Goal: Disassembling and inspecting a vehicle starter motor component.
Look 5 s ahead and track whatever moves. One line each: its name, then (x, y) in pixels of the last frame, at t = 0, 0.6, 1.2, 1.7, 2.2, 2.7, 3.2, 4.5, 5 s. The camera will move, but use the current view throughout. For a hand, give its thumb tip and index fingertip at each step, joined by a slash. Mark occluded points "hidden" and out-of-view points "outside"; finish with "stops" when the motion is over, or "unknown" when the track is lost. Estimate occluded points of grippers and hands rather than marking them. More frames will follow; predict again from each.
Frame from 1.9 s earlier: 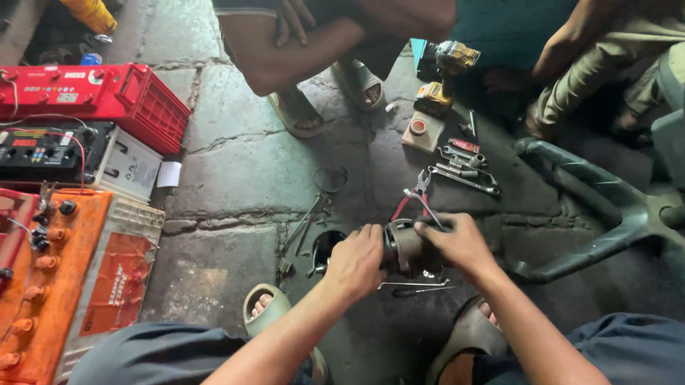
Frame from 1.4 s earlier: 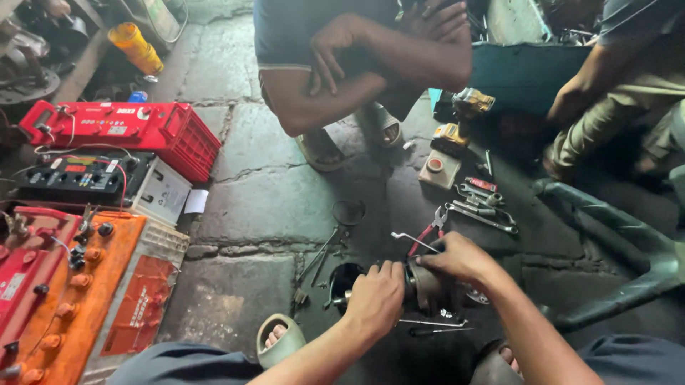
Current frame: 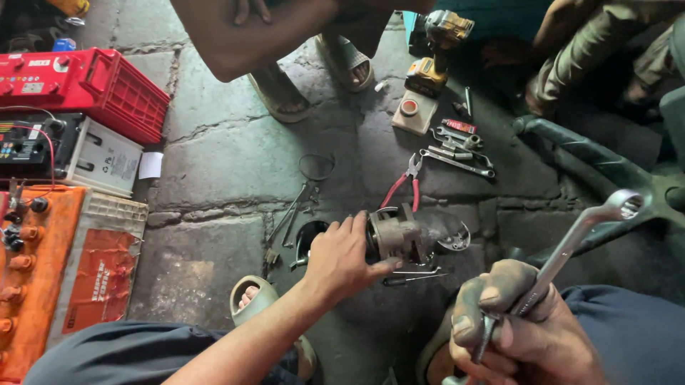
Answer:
silver offset ring wrench: (546, 276) (551, 273) (564, 279) (547, 258) (541, 255) (543, 245) (530, 260) (401, 321) (408, 307)
small steel bolt: (484, 337) (498, 345) (493, 333) (489, 319) (488, 315) (482, 283) (443, 272) hidden hidden
grey metal starter motor body: (394, 234) (392, 234) (394, 233) (393, 231) (393, 233) (395, 232) (396, 232) (384, 225) (385, 223)
right hand: (506, 329)/(490, 298) (574, 364)/(496, 312) (507, 309)/(479, 323) (514, 322)/(492, 281) (513, 313)/(488, 276) (517, 292)/(491, 264) (483, 287)/(461, 276) (405, 332)/(410, 320) (414, 306)/(416, 306)

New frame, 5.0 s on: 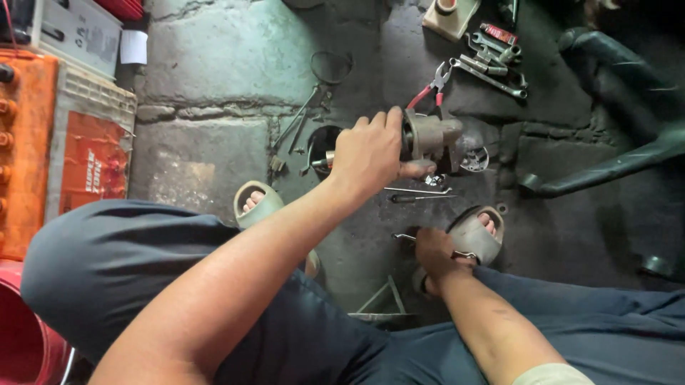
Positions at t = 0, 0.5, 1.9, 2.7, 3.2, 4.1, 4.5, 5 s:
silver offset ring wrench: (414, 238) (407, 236) (602, 136) (611, 133) (607, 129) (545, 118) (616, 88) (499, 130)
left hand: (430, 174)/(392, 110) (429, 176)/(393, 113) (423, 180)/(391, 118) (424, 182)/(391, 118) (424, 182)/(391, 119) (427, 182)/(392, 118) (426, 184)/(391, 118) (396, 178)/(391, 117)
right hand: (421, 238)/(422, 239) (412, 234)/(415, 232) (528, 188)/(508, 175) (531, 196)/(529, 176) (534, 193)/(520, 177) (527, 142)/(527, 118) (584, 114)/(584, 97) (467, 150)/(467, 116)

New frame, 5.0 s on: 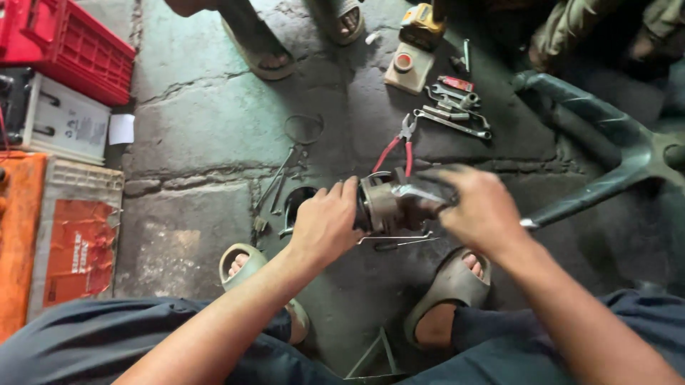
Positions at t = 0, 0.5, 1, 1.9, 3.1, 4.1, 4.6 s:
silver offset ring wrench: (439, 200) (414, 197) (416, 192) (432, 182) (370, 284) stops
black cylindrical starter solenoid: (352, 206) (340, 207) (322, 209) (299, 217) (252, 190) (326, 215) (342, 220)
metal coil spring: hidden hidden (347, 203) (347, 203) hidden (381, 208) (365, 226)
grey metal starter motor body: (385, 203) (371, 206) (375, 204) (369, 192) stops
left hand: (363, 234)/(351, 178) (350, 233)/(343, 185) (333, 234)/(325, 189) (323, 247)/(307, 188) (284, 211)/(247, 151) (355, 233)/(329, 166) (372, 245)/(347, 181)
right hand: (424, 206)/(421, 174) (413, 202)/(396, 177) (413, 201)/(399, 177) (414, 180)/(419, 157) (349, 217)/(340, 185) (380, 241)/(375, 190) (369, 248)/(360, 207)

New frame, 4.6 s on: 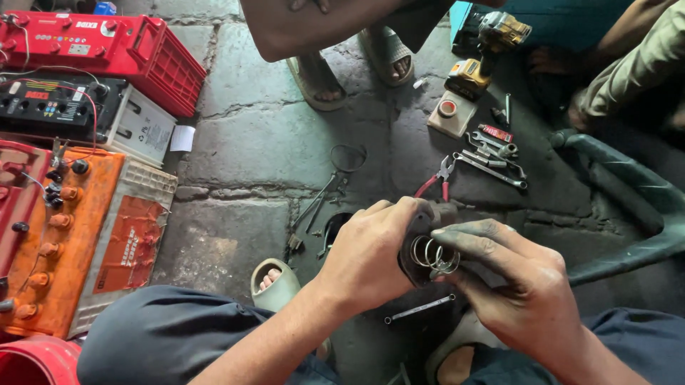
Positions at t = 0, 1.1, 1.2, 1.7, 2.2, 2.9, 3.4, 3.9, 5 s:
black cylindrical starter solenoid: (415, 246) (413, 248) (414, 249) (418, 265) (421, 267) (414, 258) (410, 249) (418, 267) (415, 266)
metal coil spring: (435, 255) (550, 195) (534, 214) hidden hidden hidden hidden hidden (451, 282)
left hand: (442, 273)/(426, 211) (441, 274)/(427, 210) (443, 277)/(430, 209) (414, 269)/(431, 226) (408, 277)/(437, 239) (415, 256)/(431, 226) (438, 268)/(415, 207) (449, 291)/(430, 218) (445, 294)/(425, 218)
right hand: (442, 276)/(442, 237) (606, 174)/(566, 172) (589, 178)/(540, 178) (442, 320)/(429, 281) (437, 322)/(426, 291) (424, 329)/(419, 267) (469, 248)/(477, 251) (486, 225)/(482, 253) (440, 301)/(472, 256)

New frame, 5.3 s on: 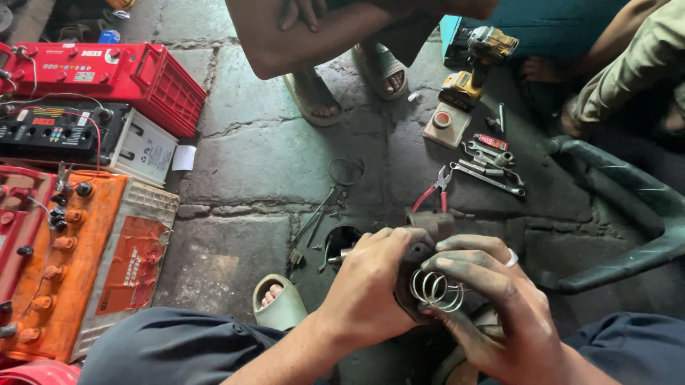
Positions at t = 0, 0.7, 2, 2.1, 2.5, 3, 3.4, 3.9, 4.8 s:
black cylindrical starter solenoid: (412, 278) (413, 278) (421, 292) (421, 292) (425, 287) (421, 289) (418, 278) (424, 287) (419, 290)
metal coil spring: (437, 290) (430, 283) (433, 306) (431, 302) (429, 299) (425, 304) (432, 302) (427, 300) (426, 302)
left hand: (440, 310)/(425, 237) (448, 303)/(420, 236) (432, 310)/(435, 260) (433, 311)/(436, 260) (417, 313)/(439, 268) (427, 308)/(433, 260) (429, 304)/(444, 276) (416, 317)/(438, 272) (424, 315)/(434, 265)
right hand: (429, 308)/(448, 262) (473, 295)/(455, 217) (444, 332)/(400, 238) (432, 329)/(399, 237) (413, 317)/(403, 246) (422, 340)/(411, 234) (412, 320)/(405, 249) (411, 322)/(403, 245) (423, 325)/(399, 242)

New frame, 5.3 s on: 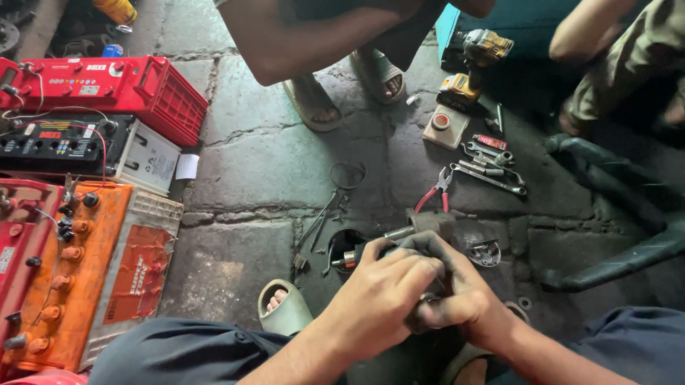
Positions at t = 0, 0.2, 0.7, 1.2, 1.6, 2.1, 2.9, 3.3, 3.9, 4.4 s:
black cylindrical starter solenoid: (420, 291) (417, 289) (416, 287) (414, 284) (410, 282) (408, 277) (415, 297) (414, 287) (385, 246) (401, 251)
metal coil spring: (428, 301) (420, 302) (418, 295) (417, 296) (414, 284) (425, 277) (432, 266) (496, 240) hidden hidden
left hand: (416, 312)/(438, 272) (419, 315)/(429, 265) (427, 311)/(426, 264) (420, 310)/(424, 260) (441, 305)/(412, 248) (426, 289)/(399, 249) (452, 317)/(432, 255) (397, 240)/(438, 242) (362, 219)/(387, 221) (368, 215)/(412, 241)
right hand: (433, 310)/(401, 256) (407, 328)/(394, 249) (405, 315)/(395, 249) (407, 314)/(394, 246) (426, 272)/(395, 243) (437, 295)/(426, 262) (440, 274)/(420, 251) (502, 210)/(479, 220) (434, 278)/(429, 294) (445, 282)/(448, 291)

